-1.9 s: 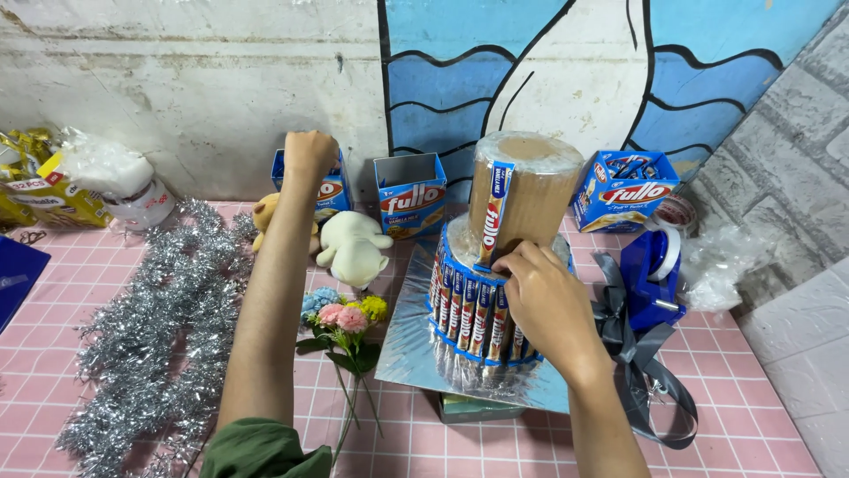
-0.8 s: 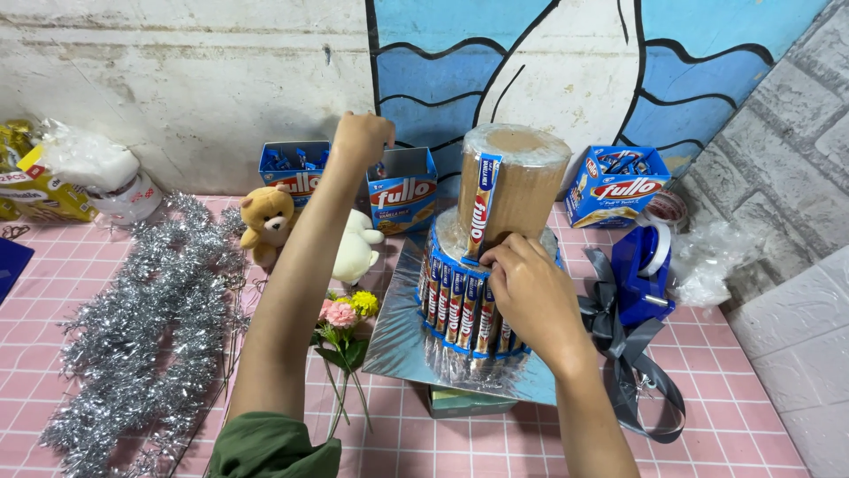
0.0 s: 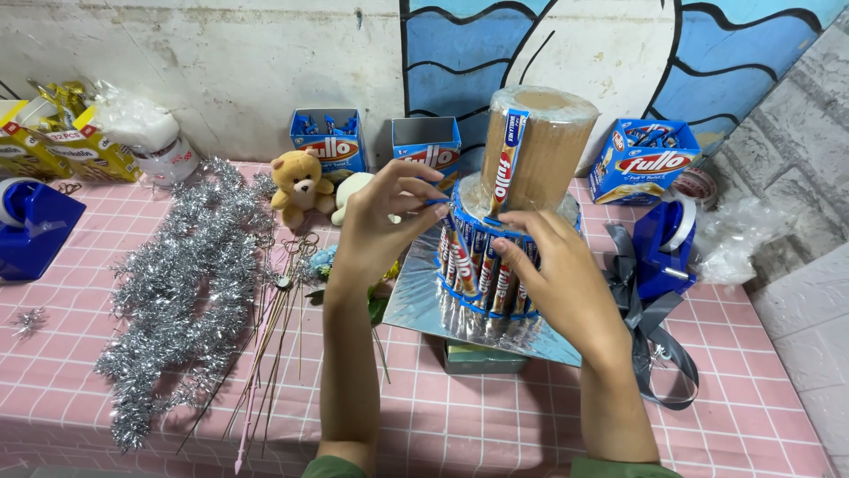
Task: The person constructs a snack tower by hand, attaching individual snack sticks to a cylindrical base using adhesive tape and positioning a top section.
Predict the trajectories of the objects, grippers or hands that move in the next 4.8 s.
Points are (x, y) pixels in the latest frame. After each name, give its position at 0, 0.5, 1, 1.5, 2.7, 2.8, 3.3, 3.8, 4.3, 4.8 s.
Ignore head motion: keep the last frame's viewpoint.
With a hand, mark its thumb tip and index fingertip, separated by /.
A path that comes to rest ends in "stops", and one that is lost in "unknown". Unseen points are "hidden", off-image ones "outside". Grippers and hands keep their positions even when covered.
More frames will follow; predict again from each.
blue Fullo wafer stick: (458, 252) (456, 235) (552, 172) (546, 172) (535, 177) (534, 176) (531, 173) (538, 173) stops
left hand: (443, 210)/(440, 172) (434, 199)/(427, 163) (504, 199)/(501, 160) (506, 207)/(506, 163) (528, 228)/(536, 172) (527, 226)/(536, 170) (525, 222)/(531, 168) (531, 221)/(537, 169) stops
right hand: (495, 237)/(498, 219) (465, 262)/(466, 259) (531, 194)/(562, 174) (528, 194)/(564, 166) (527, 217)/(531, 208) (525, 216)/(533, 204) (691, 227)/(692, 247) (689, 268)/(683, 264) (681, 282)/(683, 289) (691, 252)/(691, 256)

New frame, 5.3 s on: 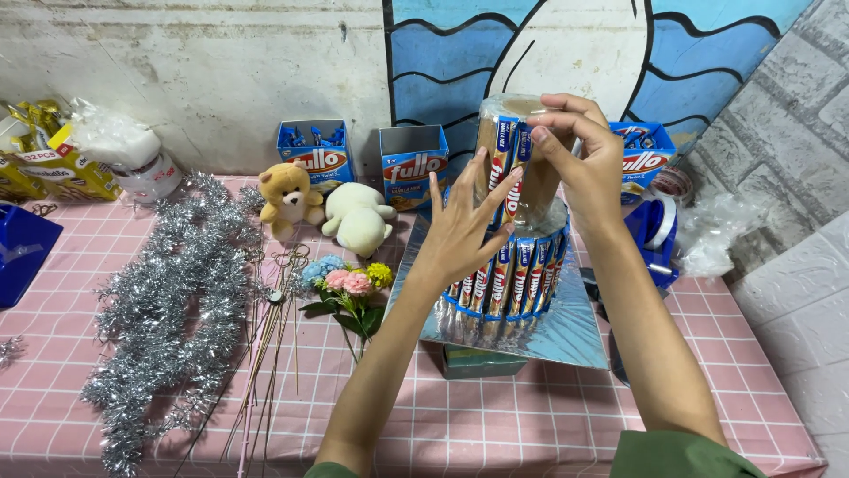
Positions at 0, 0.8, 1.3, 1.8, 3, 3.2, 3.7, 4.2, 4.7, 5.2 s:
right hand: (533, 130)/(532, 117) (529, 131)/(572, 69) (531, 128)/(525, 122) (548, 131)/(569, 89) (663, 262)/(668, 259) (659, 271)/(666, 271) (659, 285)/(662, 285) (634, 264)/(630, 251) (546, 225)/(551, 181) (520, 229)/(537, 191)

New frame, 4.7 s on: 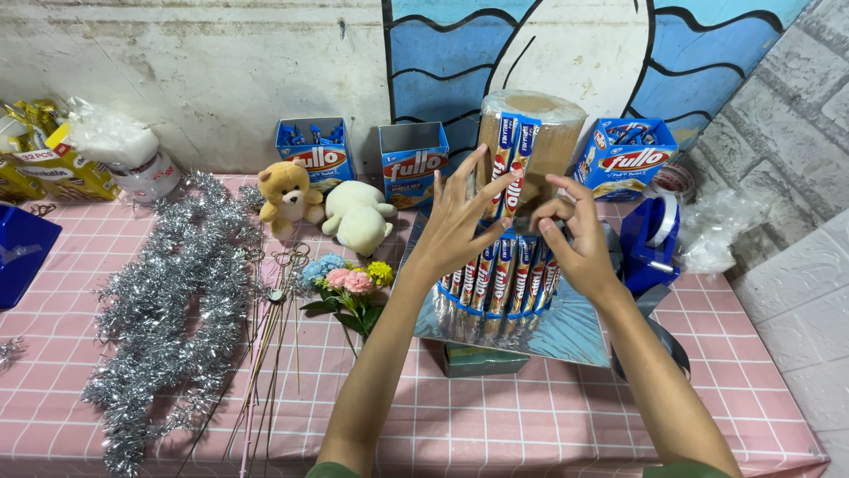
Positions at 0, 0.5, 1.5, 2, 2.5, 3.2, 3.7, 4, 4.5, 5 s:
left hand: (512, 221)/(518, 173) (508, 221)/(518, 174) (512, 226)/(519, 175) (506, 225)/(516, 175) (505, 225)/(516, 176) (507, 222)/(517, 174) (502, 220)/(485, 168) (503, 217)/(489, 170) (503, 215)/(492, 167) (484, 208)/(466, 160)
right hand: (544, 221)/(549, 177) (518, 226)/(534, 187) (512, 223)/(529, 193) (521, 227)/(533, 204) (517, 223)/(536, 209) (528, 221)/(542, 220) (590, 373)/(575, 323) (555, 356)/(542, 336) (570, 355)/(539, 351) (541, 412)/(514, 342)

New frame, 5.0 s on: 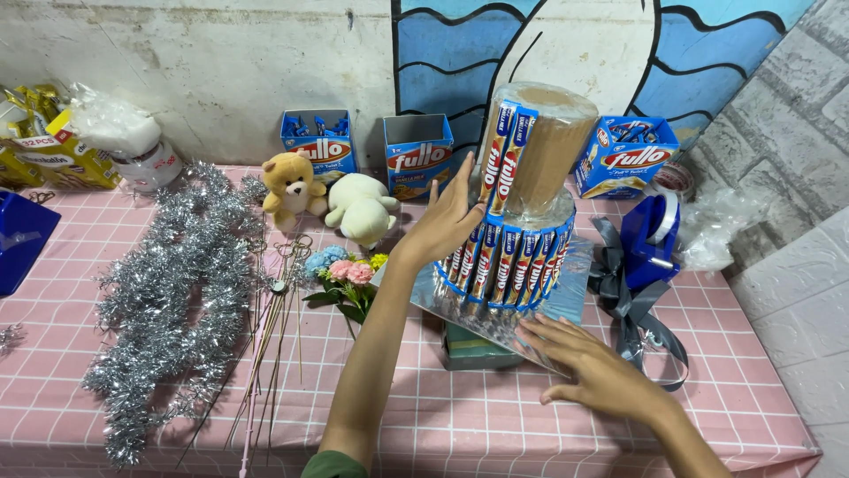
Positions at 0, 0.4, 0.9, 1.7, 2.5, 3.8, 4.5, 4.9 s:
right hand: (540, 403)/(514, 335) (529, 240)/(521, 225) (506, 259)/(513, 219) (510, 245)/(514, 215) (488, 292)/(507, 300) (497, 312)/(494, 298) (508, 283)/(513, 289) (521, 262)/(530, 275)

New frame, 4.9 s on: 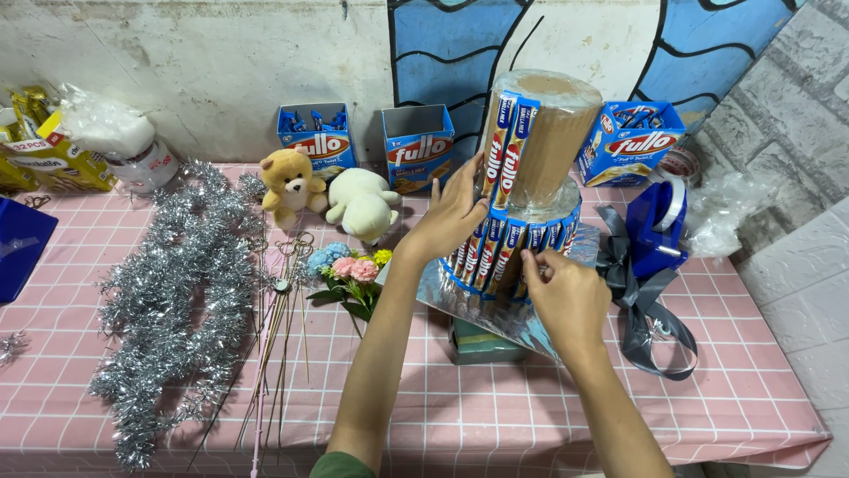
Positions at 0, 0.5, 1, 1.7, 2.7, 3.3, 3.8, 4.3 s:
blue Fullo wafer stick: hidden hidden hidden hidden hidden (476, 220) (508, 253) (500, 254)
left hand: (484, 205)/(479, 155) (484, 205)/(478, 155) (485, 203)/(478, 154) (475, 193)/(480, 144) (316, 99)/(322, 93) (482, 194)/(484, 196) (517, 226)/(517, 227) (520, 258)/(517, 227)
right hand: (526, 257)/(536, 270) (506, 291)/(513, 299) (531, 222)/(538, 238) (567, 171)/(570, 90) (563, 166)/(559, 92) (554, 162)/(547, 89) (550, 165)/(547, 89) (547, 166)/(545, 94)

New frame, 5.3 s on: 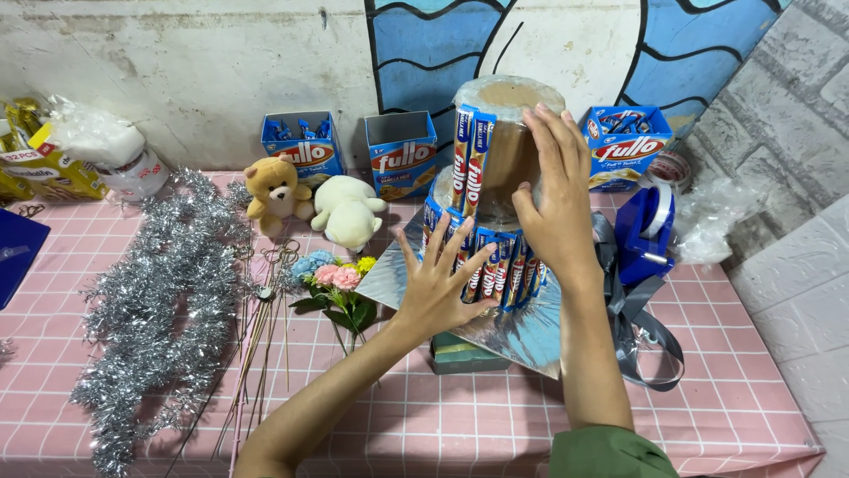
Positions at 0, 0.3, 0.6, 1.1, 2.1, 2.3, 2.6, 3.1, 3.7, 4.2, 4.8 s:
right hand: (527, 189)/(524, 116) (538, 188)/(530, 112) (594, 214)/(585, 169) (669, 254)/(660, 255) (667, 276)/(666, 278) (665, 282)/(673, 280) (612, 274)/(614, 266) (530, 252)/(535, 241) (502, 242)/(513, 231) (496, 234)/(501, 237) (492, 231)/(498, 225)

